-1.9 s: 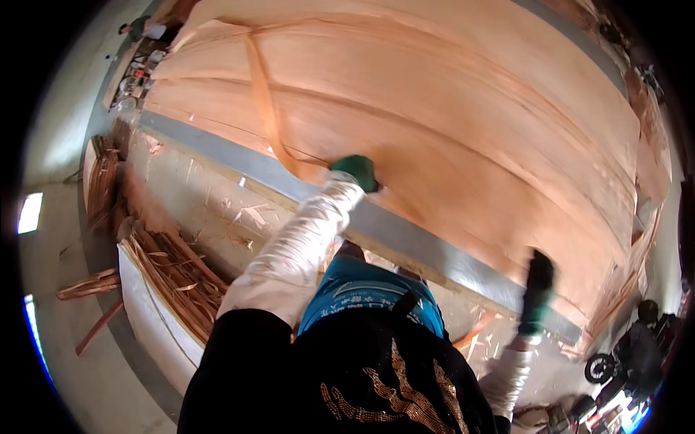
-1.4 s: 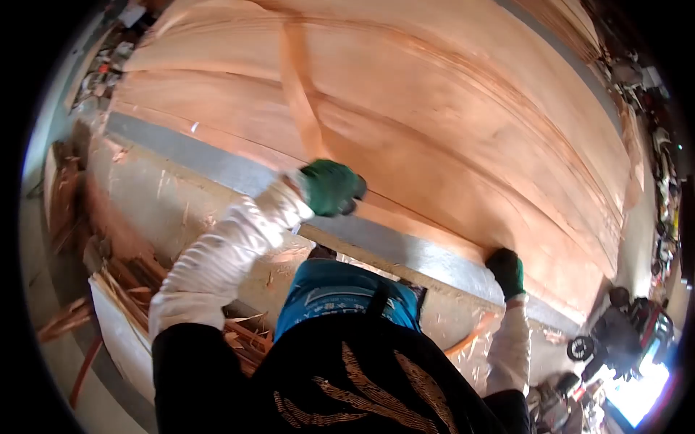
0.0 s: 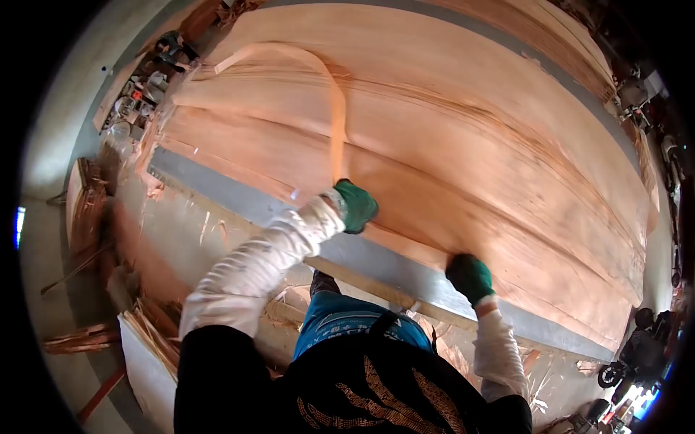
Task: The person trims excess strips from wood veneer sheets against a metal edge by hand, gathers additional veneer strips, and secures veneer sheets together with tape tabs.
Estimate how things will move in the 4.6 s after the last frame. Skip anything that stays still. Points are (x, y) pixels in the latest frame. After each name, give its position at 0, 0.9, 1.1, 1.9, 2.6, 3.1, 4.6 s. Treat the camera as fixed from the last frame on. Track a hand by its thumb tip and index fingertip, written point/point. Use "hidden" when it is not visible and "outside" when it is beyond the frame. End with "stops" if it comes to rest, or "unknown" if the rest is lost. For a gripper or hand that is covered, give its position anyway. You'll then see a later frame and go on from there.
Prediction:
long narrow wood veneer strip: (386, 237) (318, 204) (318, 208) (299, 200) (244, 174) (223, 165) hidden
left hand: (356, 225)/(358, 215) (263, 172)/(261, 171) (270, 182)/(266, 177) (273, 184)/(270, 178) (180, 154)/(181, 152) (147, 149)/(150, 146) (162, 133)/(158, 128)
right hand: (453, 264)/(457, 268) (458, 270)/(462, 272) (458, 269)/(460, 273) (312, 206)/(318, 207) (318, 204)/(326, 211) (330, 211)/(339, 216) (289, 221)/(293, 216)

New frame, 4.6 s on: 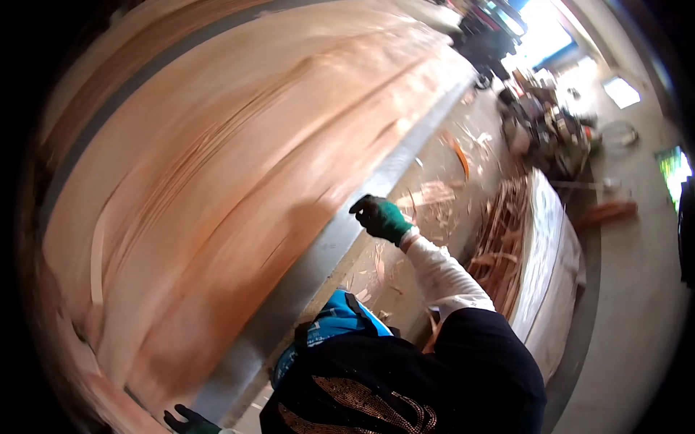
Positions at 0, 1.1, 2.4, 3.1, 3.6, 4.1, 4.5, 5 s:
white tape strip: hidden (421, 180) (342, 338) outside outside outside outside (214, 425)
left hand: (173, 407)/(163, 412) (361, 271)/(354, 258) (361, 347)/(313, 341) outside outside (170, 423)/(167, 415) outside outside/(217, 426)
right hand: (361, 216)/(356, 213) (427, 197)/(426, 195) (359, 297)/(335, 305) (215, 417)/(206, 418) (169, 413)/(161, 412) (171, 416)/(161, 417) (179, 414)/(168, 410) (203, 369)/(192, 363)

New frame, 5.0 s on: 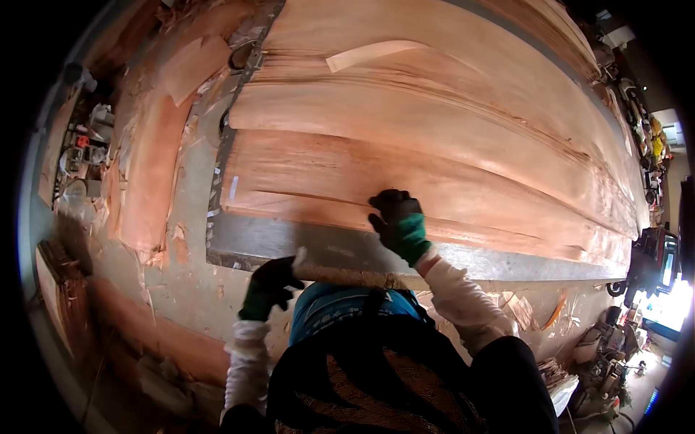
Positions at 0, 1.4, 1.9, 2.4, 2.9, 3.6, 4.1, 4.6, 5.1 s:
white tape strip: (299, 258) (467, 281) (505, 243) (546, 256) (573, 265) (571, 291) (570, 308) (605, 256) (610, 264)
left hand: (290, 266)/(294, 261) (470, 282)/(461, 280) (505, 248)/(499, 233) (451, 263)/(442, 265) (574, 273)/(569, 270) (568, 254)/(564, 256) (572, 293)/(568, 292) (606, 262)/(602, 256) (601, 265)/(600, 264)
right hand: (369, 217)/(368, 202) (526, 239)/(528, 230) (510, 247)/(511, 234) (539, 255)/(540, 242) (581, 252)/(583, 246) (564, 259)/(568, 248) (610, 265)/(613, 257) (609, 260)/(610, 256) (598, 264)/(601, 255)

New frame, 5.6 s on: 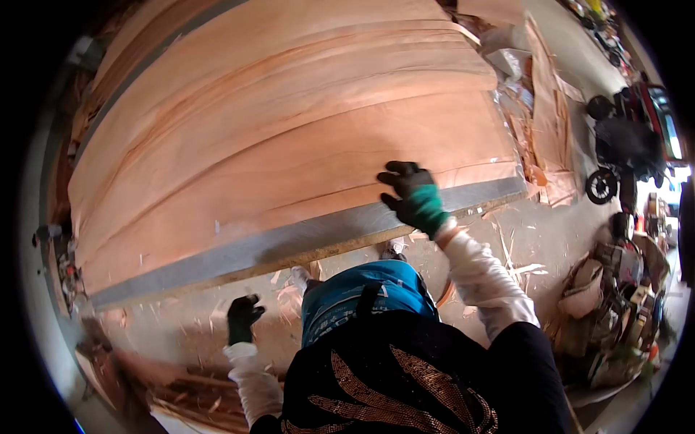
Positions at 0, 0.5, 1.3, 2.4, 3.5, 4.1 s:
white tape strip: (293, 231) (347, 234) hidden (393, 207) (492, 158) hidden
left hand: (249, 298)/(249, 295) (347, 246)/(349, 241) (359, 189)/(366, 183) (396, 227)/(396, 228) (492, 163)/(490, 165) (477, 153)/(470, 145)
right hand: (380, 198)/(375, 180) (404, 183)/(400, 173) (386, 200)/(380, 185) (481, 193)/(473, 178) (519, 156)/(513, 146) (502, 172)/(497, 160)

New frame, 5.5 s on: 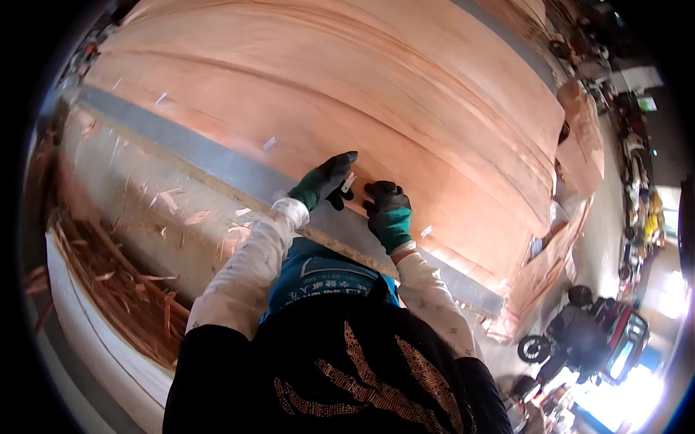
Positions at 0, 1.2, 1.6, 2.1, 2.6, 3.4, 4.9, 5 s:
left hand: (347, 162)/(353, 158) (356, 71)/(365, 48) (353, 77)/(359, 61) (354, 75)/(358, 55) (352, 75)/(354, 63) (289, 149)/(301, 128) (422, 39)/(421, 34) (421, 35)/(423, 31)
right hand: (369, 206)/(369, 188) (417, 111)/(435, 86) (415, 113)/(429, 89) (414, 112)/(427, 87) (417, 110)/(428, 86) (398, 202)/(390, 183) (381, 192)/(390, 183) (380, 194)/(389, 185)

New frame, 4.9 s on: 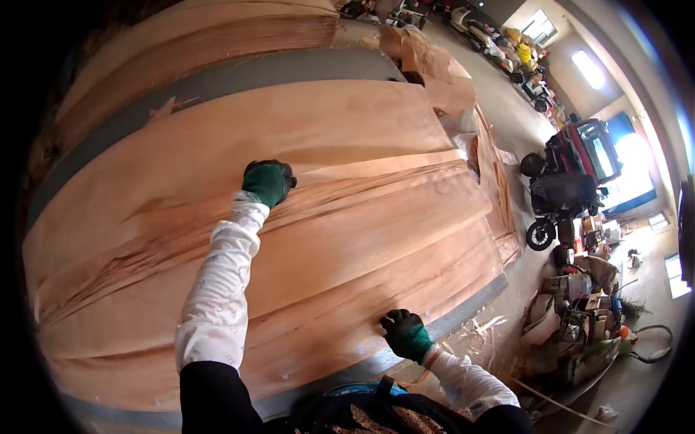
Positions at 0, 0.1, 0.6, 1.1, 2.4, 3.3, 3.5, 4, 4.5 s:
long narrow wood veneer strip: (304, 175) (305, 175) (348, 361) (343, 361) (333, 385) (243, 408) (246, 411) (234, 407) (188, 407)
left hand: (291, 182)/(285, 176) (291, 186)/(288, 177) (297, 404)/(297, 387) (234, 418)/(230, 414) (267, 389)/(258, 390) (280, 380)/(261, 382) (275, 377)/(258, 377) (276, 378)/(264, 379) (176, 421)/(172, 410)
right hand: (386, 333)/(385, 323) (387, 336)/(386, 324) (395, 291)/(370, 283) (461, 276)/(457, 265) (484, 277)/(487, 278) (476, 275)/(478, 273) (478, 280)/(479, 278) (342, 381)/(336, 374) (321, 362)/(323, 361)

